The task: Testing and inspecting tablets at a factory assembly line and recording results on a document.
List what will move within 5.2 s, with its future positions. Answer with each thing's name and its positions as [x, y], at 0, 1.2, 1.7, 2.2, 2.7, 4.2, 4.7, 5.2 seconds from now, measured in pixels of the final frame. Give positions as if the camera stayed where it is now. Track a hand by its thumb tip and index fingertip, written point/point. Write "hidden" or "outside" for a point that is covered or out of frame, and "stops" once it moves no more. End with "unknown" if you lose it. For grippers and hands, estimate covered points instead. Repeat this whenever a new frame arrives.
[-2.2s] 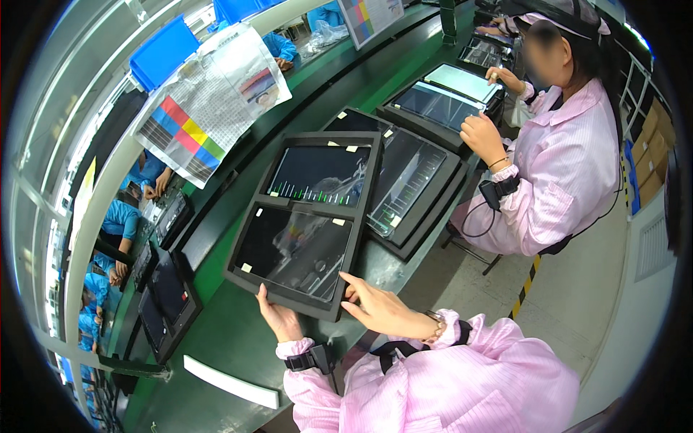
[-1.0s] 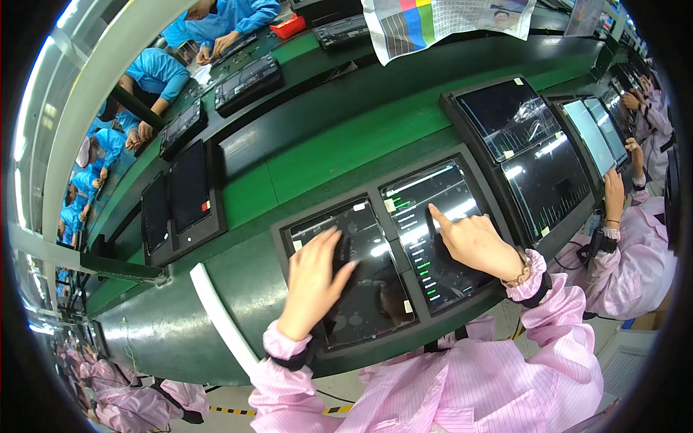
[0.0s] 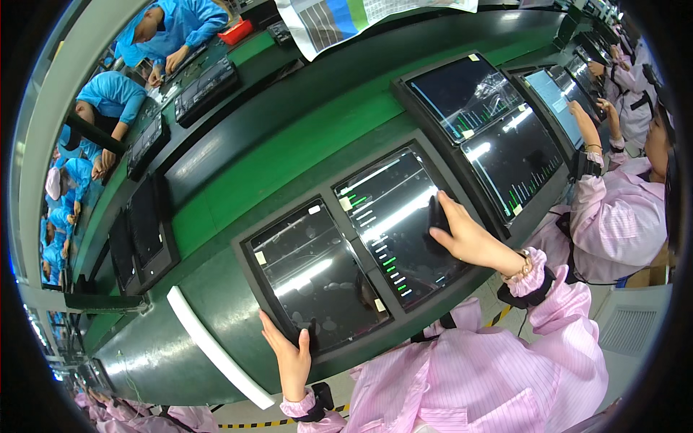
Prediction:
black foam tray: [355, 247] [411, 280] stops
black tablet: [403, 227] [389, 236] [382, 44] [376, 27] [383, 54] [433, 92] [438, 94] [425, 95]
left hand: [304, 335]/[262, 316] [331, 328]/[332, 294] [328, 198]/[292, 138] [383, 155]/[293, 79] [376, 163]/[316, 95] [433, 264]/[388, 228] [434, 269]/[399, 240] [432, 271]/[400, 241]
right hand: [438, 233]/[443, 193] [468, 171]/[446, 156] [504, 35]/[452, 37] [468, 1]/[424, 8] [485, 32]/[443, 37] [591, 92]/[564, 99] [596, 91]/[566, 94] [585, 87]/[552, 88]

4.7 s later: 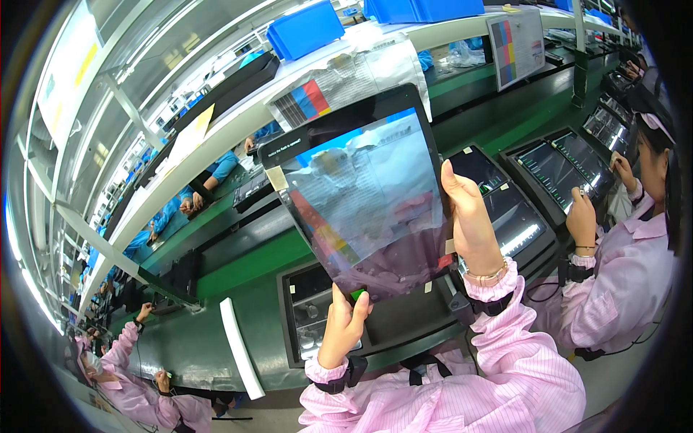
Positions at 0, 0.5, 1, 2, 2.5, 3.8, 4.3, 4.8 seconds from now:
black tablet: [361, 197] [358, 198] [355, 201] [358, 256] [358, 273] stops
white foam strip: [239, 350] [239, 350] [239, 350] [239, 350] [239, 350] [239, 335] [394, 267] [398, 266]
left hand: [364, 297]/[350, 278] [363, 298]/[351, 279] [360, 301]/[348, 278] [326, 282]/[314, 257] [315, 275]/[329, 270] [262, 371]/[249, 355] [366, 343]/[357, 325] [359, 342]/[347, 325]
right hand: [448, 166]/[414, 180] [445, 166]/[412, 179] [438, 168]/[405, 181] [422, 228]/[406, 215] [407, 251]/[389, 255] [379, 317]/[377, 303] [416, 300]/[424, 274] [420, 298]/[428, 274]

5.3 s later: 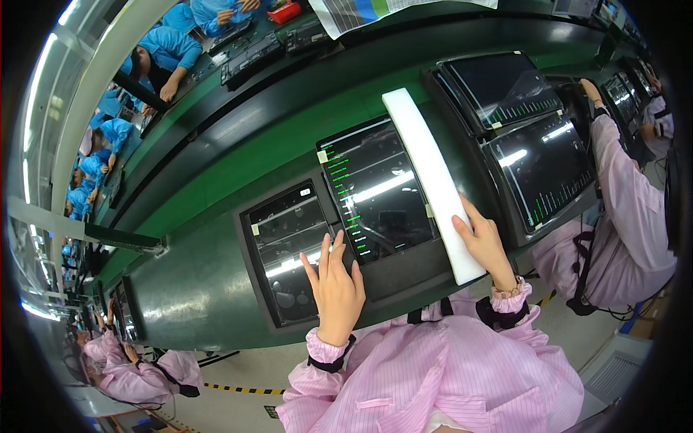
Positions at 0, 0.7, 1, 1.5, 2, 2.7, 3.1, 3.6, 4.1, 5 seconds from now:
black foam tray: [340, 238] [340, 236] [267, 208] [48, 281] stops
black tablet: [377, 193] [377, 193] [287, 162] [98, 197] stops
black tablet: [290, 252] [290, 252] [226, 209] [67, 273] stops
white foam strip: [435, 184] [434, 185] [345, 181] [470, 132] [575, 139] [384, 246] [442, 160] [454, 159] stops
black foam tray: [515, 132] [515, 132] [515, 132] [515, 132] [523, 136] [336, 221] [313, 258] [398, 343] stops
black tablet: [540, 171] [540, 171] [540, 171] [540, 171] [529, 166] [304, 247] [300, 272] [308, 256] [308, 256] [303, 265]
black tablet: [499, 90] [499, 90] [499, 90] [499, 90] [498, 86] [370, 166] [383, 223] [409, 237] stops
left hand: [355, 268]/[345, 249] [398, 308]/[364, 264] [303, 256]/[258, 220] [312, 150]/[299, 130] [494, 189]/[485, 203] [229, 242]/[249, 235] [225, 237]/[246, 239] [271, 273]/[251, 243] [294, 285]/[267, 252] [258, 314]/[263, 285]
right hand: [457, 222]/[461, 193] [453, 220]/[457, 195] [373, 224]/[377, 190] [483, 263]/[493, 234] [582, 153]/[572, 161] [428, 294]/[418, 284] [475, 204]/[478, 197] [397, 232]/[388, 204] [375, 279]/[368, 250] [367, 220]/[370, 166]

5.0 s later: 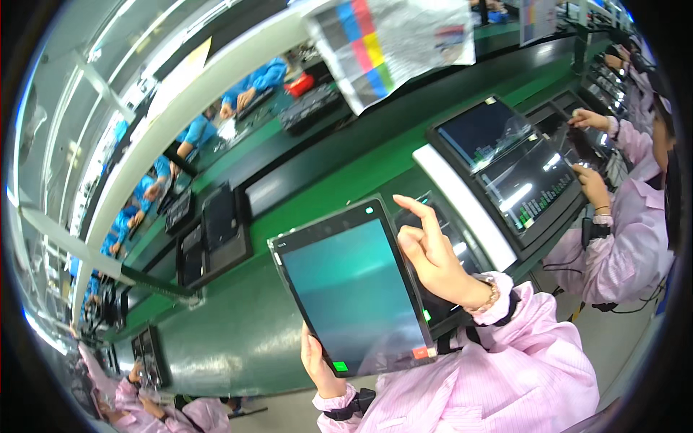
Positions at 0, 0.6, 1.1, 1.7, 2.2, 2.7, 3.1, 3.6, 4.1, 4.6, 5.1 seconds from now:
black tablet: [352, 290] [384, 149] [400, 96] [405, 106] [424, 145] [431, 125] [430, 123] [429, 121] [433, 118] [399, 191] [332, 272]
left hand: [310, 340]/[312, 319] [318, 222]/[316, 192] [397, 177]/[360, 140] [386, 169]/[367, 145] [387, 156]/[375, 139] [416, 235]/[398, 218] [412, 239]/[395, 225] [410, 238]/[394, 226] [410, 235]/[396, 227] [374, 237]/[356, 215] [288, 282]/[308, 273]
right hand: [402, 242]/[399, 206] [459, 126]/[432, 140] [451, 77]/[433, 83] [460, 89]/[440, 96] [482, 129]/[460, 134] [505, 120]/[482, 124] [501, 118]/[475, 119] [497, 117]/[470, 120] [498, 117]/[472, 119] [470, 177]/[445, 175] [390, 241]/[376, 235]

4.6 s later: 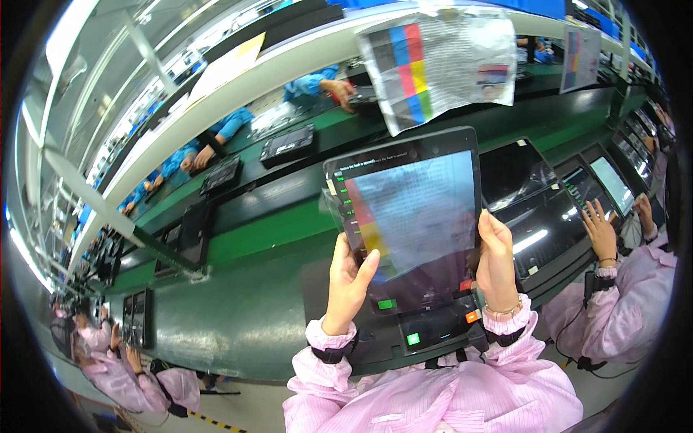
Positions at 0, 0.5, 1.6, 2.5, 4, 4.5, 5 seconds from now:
white foam strip: [500, 268] [500, 268] [374, 289] [362, 300] stops
black foam tray: [388, 325] [388, 325] [390, 307] stops
black tablet: [409, 220] [303, 280] [343, 279] stops
black tablet: [439, 319] [439, 319] [439, 319] [421, 289] [413, 271] [399, 276] [440, 132]
left hand: [379, 257]/[366, 231] [289, 279]/[310, 275] [342, 361]/[306, 331] [346, 370]/[304, 340] [355, 327]/[366, 302] [318, 334]/[327, 304] [365, 201]/[370, 174]
right hand: [485, 215]/[461, 209] [395, 261]/[383, 252] [377, 323]/[392, 289] [468, 284]/[469, 291] [482, 259]/[462, 274] [442, 254]/[428, 229] [493, 124]/[463, 131]

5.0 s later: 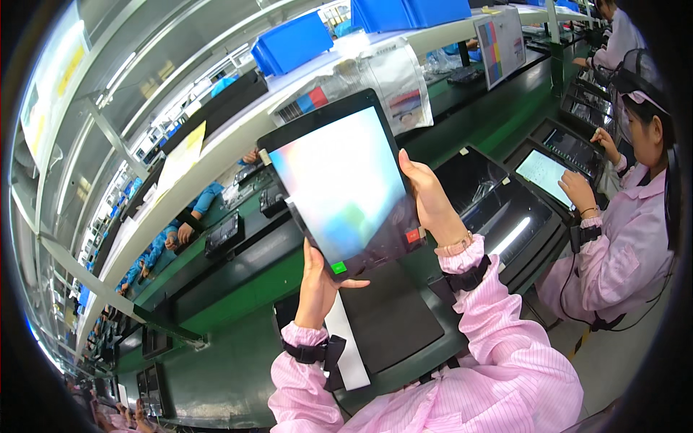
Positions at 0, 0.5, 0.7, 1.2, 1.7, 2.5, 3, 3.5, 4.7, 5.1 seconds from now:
white foam strip: [344, 341] [344, 341] [344, 341] [344, 341] [344, 341] [344, 341] [344, 341] [344, 341] [332, 314] [379, 287]
black tablet: [344, 186] [350, 174] [351, 173] [367, 215] [373, 233] [368, 230] [368, 228] [365, 229] [399, 291] [370, 311]
left hand: [314, 252]/[317, 228] [350, 241]/[323, 208] [352, 241]/[325, 208] [343, 241]/[325, 218] [341, 261]/[320, 236] [378, 328]/[370, 315] [378, 327]/[370, 314] [375, 329]/[369, 317] [357, 358]/[339, 338] [403, 349]/[374, 324]
right hand: [407, 156]/[382, 171] [398, 139]/[378, 151] [400, 138]/[380, 150] [427, 182]/[402, 195] [449, 202]/[420, 212] [448, 204]/[419, 216] unknown

